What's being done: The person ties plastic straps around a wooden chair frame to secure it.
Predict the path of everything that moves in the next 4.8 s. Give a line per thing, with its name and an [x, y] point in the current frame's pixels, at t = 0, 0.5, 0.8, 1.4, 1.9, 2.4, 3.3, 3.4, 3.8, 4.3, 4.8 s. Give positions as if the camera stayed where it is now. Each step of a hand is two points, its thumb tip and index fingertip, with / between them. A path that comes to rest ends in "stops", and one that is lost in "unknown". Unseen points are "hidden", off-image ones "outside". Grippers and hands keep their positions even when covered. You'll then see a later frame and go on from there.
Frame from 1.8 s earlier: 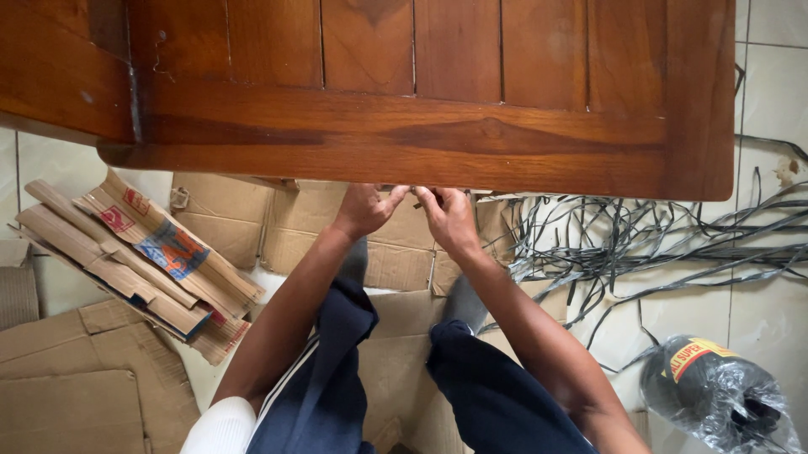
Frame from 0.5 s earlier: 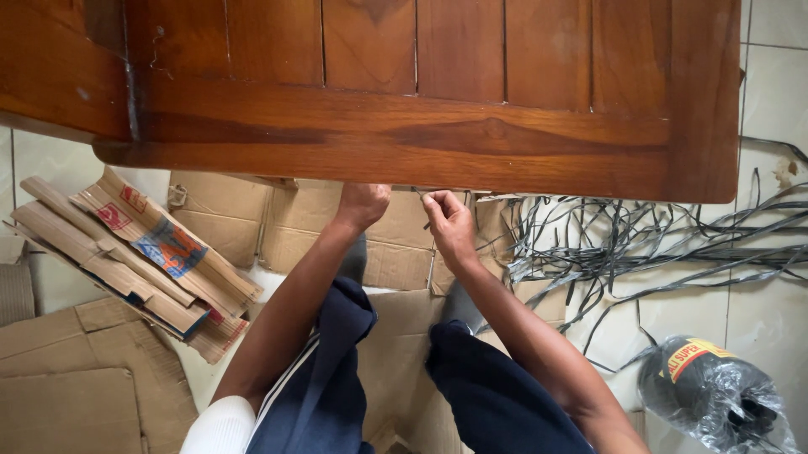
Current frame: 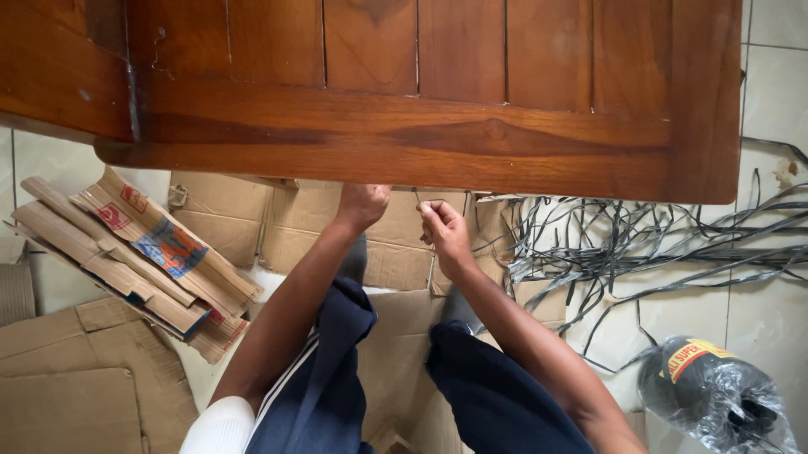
short black plastic strap: [418, 199] [406, 189] [403, 187] [407, 189] [409, 189] [408, 188] [405, 192] [405, 192] [405, 192] [409, 196] [407, 202]
left hand: [389, 178]/[390, 174] [396, 178]/[397, 168] [402, 176]/[400, 168] [404, 184]/[402, 172] stops
right hand: [425, 207]/[419, 210] [420, 189]/[412, 189] [412, 187]/[411, 183] [417, 187]/[415, 184] [417, 183]/[418, 181] [411, 188]/[416, 181] [414, 185]/[405, 189] [414, 186]/[407, 190] [414, 186]/[406, 189] [416, 198]/[412, 198] [416, 213]/[416, 218]

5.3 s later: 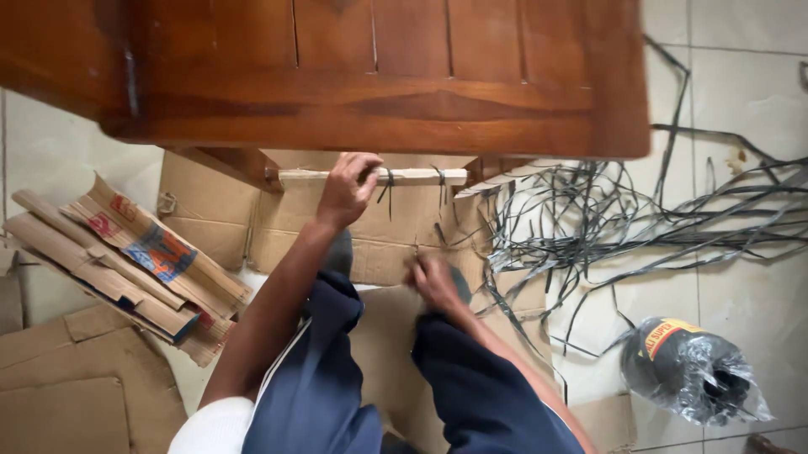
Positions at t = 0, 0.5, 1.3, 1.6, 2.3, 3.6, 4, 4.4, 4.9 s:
short black plastic strap: hidden hidden hidden hidden hidden hidden hidden [537, 247] [475, 265]
left hand: [377, 172]/[377, 162] [333, 258]/[334, 247] [203, 275]/[217, 267] [194, 264]/[217, 249] [553, 300]/[556, 276] [459, 254]/[459, 233] [432, 247]/[429, 228] [451, 257]/[453, 238] [474, 259]/[459, 260]
right hand: [409, 262]/[410, 273] [437, 297]/[429, 294] [517, 338]/[508, 333] [543, 351]/[534, 346] [602, 336]/[594, 334] [567, 231]/[553, 210] [560, 231]/[539, 209] [553, 279]/[540, 237] [482, 330]/[466, 278]

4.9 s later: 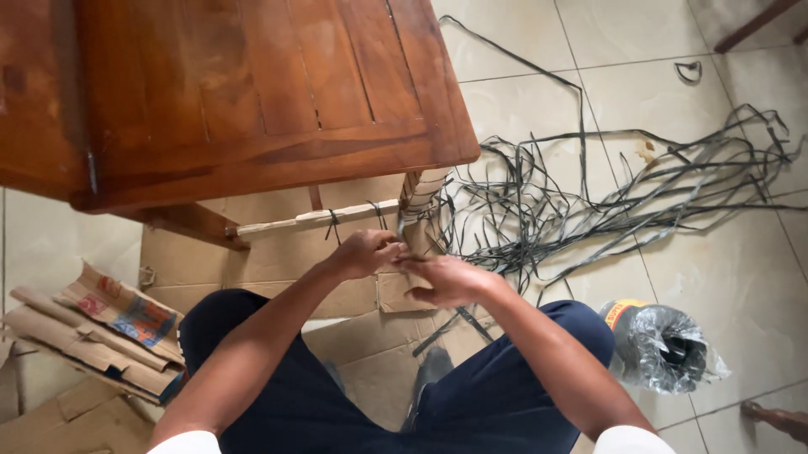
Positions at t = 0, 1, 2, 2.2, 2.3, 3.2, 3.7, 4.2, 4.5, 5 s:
short black plastic strap: [401, 252] [328, 208] [384, 226] [419, 216] [433, 209] [423, 183] [421, 176] [427, 176] [426, 180] [360, 251]
left hand: [401, 249]/[395, 254] [339, 219]/[337, 223] [310, 231]/[296, 220] [311, 230]/[298, 217] [309, 232]/[298, 217] [312, 229]/[300, 217] [310, 226]/[296, 216] [318, 234]/[302, 223] stops
right hand: [412, 297]/[394, 262] [349, 232]/[354, 227] [413, 224]/[418, 227] [436, 219]/[439, 221] [436, 210]/[446, 212] [430, 174]/[447, 168] [428, 169]/[445, 167] [433, 167]/[448, 166] [429, 174]/[441, 179] [363, 239]/[367, 245]

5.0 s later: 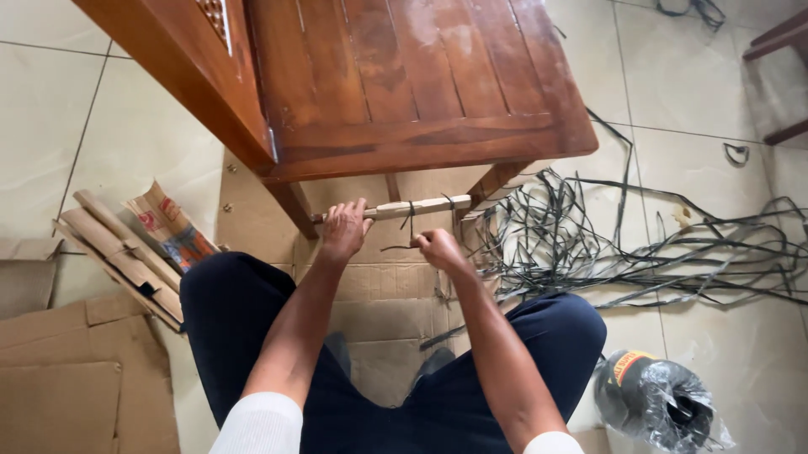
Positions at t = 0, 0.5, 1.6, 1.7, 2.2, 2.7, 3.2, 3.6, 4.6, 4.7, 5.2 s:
short black plastic strap: [407, 247] [401, 248] [376, 258] [376, 254] [386, 246] [390, 225] [391, 221] [394, 216] [411, 206] stops
left hand: [372, 221]/[361, 209] [373, 216]/[374, 205] [380, 217]/[370, 198] [380, 214]/[372, 199] [387, 201]/[380, 201] [382, 192]/[378, 194] [391, 198]/[394, 199] [396, 202]/[397, 200] [398, 222]/[399, 207] [395, 217]/[396, 210] [394, 207]/[391, 205]
right hand: [414, 237]/[412, 244] [399, 240]/[392, 242] [386, 222]/[384, 224] [385, 221]/[383, 227] [387, 228]/[385, 229] [400, 235]/[398, 234] [396, 233]/[391, 220] [393, 223]/[393, 222] [409, 206]/[407, 206] [407, 206]/[405, 206] [420, 204]/[419, 205]

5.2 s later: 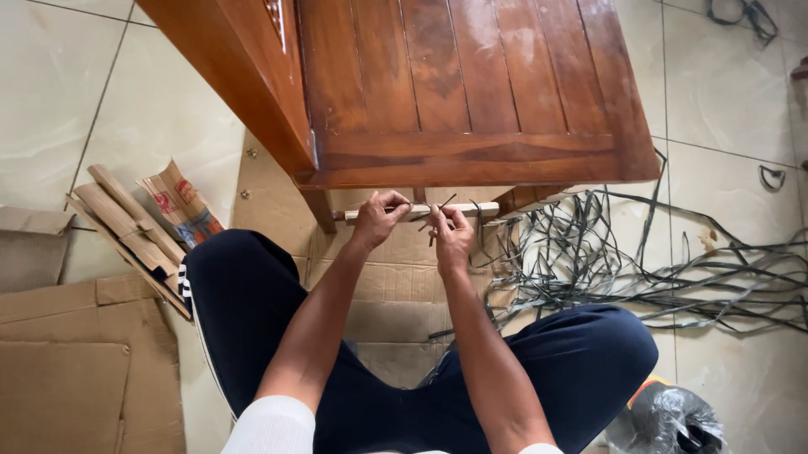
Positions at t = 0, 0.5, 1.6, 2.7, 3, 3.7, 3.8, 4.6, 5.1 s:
short black plastic strap: [427, 212] [416, 213] [410, 212] [406, 213] [402, 216] [405, 215] [407, 216] [411, 222] [401, 216]
left hand: [408, 208]/[405, 206] [410, 208]/[411, 206] [407, 211]/[409, 204] [401, 198]/[400, 196] [393, 192]/[391, 196] [390, 189]/[385, 190] [394, 194]/[393, 198] [407, 206]/[404, 204] [395, 193]/[385, 194]
right hand: [436, 208]/[435, 208] [413, 229]/[415, 226] [412, 217]/[414, 215] [414, 220]/[411, 220] [412, 230]/[410, 231] [421, 230]/[416, 237] [425, 228]/[419, 235] [429, 232]/[424, 237] [433, 226]/[436, 229]

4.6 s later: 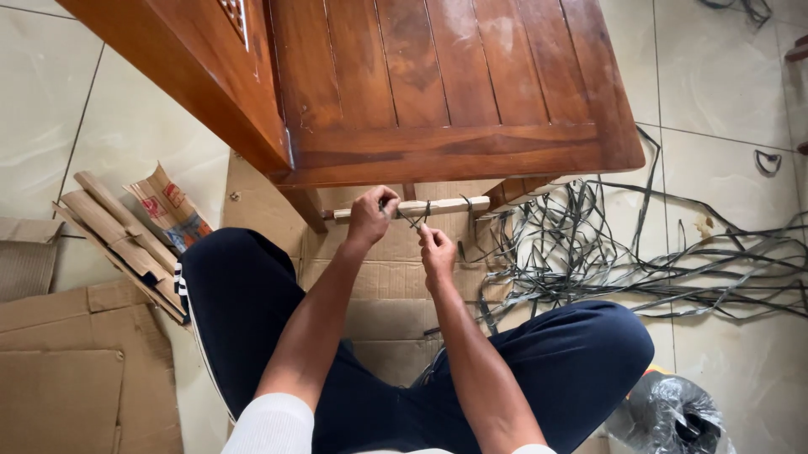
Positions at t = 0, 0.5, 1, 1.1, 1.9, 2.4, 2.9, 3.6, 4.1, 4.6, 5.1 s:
left hand: [399, 200]/[396, 198] [387, 188]/[378, 189] [405, 214]/[391, 207] [400, 211]/[392, 205] [395, 195]/[388, 201] [396, 199]/[390, 202] [395, 200]/[393, 205] [392, 207]/[391, 207] stops
right hand: [422, 226]/[418, 232] [426, 220]/[429, 222] [404, 221]/[409, 221] [403, 220]/[405, 221] [402, 223]/[401, 228] [410, 212]/[407, 211] [395, 210]/[393, 208] [399, 207]/[402, 209] [401, 208]/[404, 206] [398, 211]/[398, 207] [398, 211]/[397, 209]

